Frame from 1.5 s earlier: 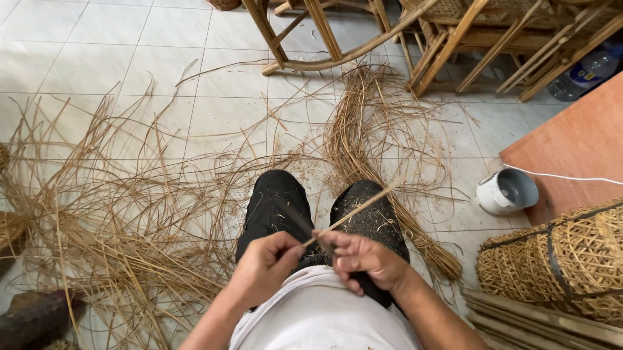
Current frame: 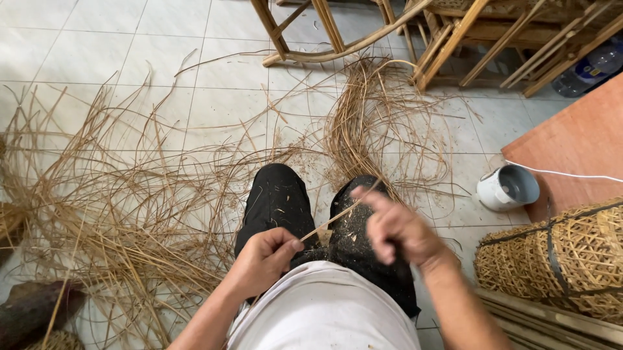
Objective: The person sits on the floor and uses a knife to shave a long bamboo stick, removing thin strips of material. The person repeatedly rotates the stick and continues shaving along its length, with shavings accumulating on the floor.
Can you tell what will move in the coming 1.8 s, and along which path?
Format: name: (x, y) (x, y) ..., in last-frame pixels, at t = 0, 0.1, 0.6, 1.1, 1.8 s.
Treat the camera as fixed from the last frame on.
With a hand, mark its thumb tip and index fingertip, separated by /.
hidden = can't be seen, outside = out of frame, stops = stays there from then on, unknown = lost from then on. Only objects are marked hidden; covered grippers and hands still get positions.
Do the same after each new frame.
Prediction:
long thin bamboo strip: (340, 215) (352, 211) (352, 174) (355, 206) (359, 200)
dark-handled knife: (389, 241) (329, 247) (385, 252) (343, 220) (395, 217)
left hand: (300, 245)/(300, 256) (310, 243)/(308, 254) (286, 238)/(292, 248) (312, 244)/(321, 237) (299, 256)/(298, 265)
right hand: (373, 229)/(352, 196) (345, 258)/(323, 220) (369, 236)/(349, 201) (349, 236)/(332, 223) (382, 209)/(367, 181)

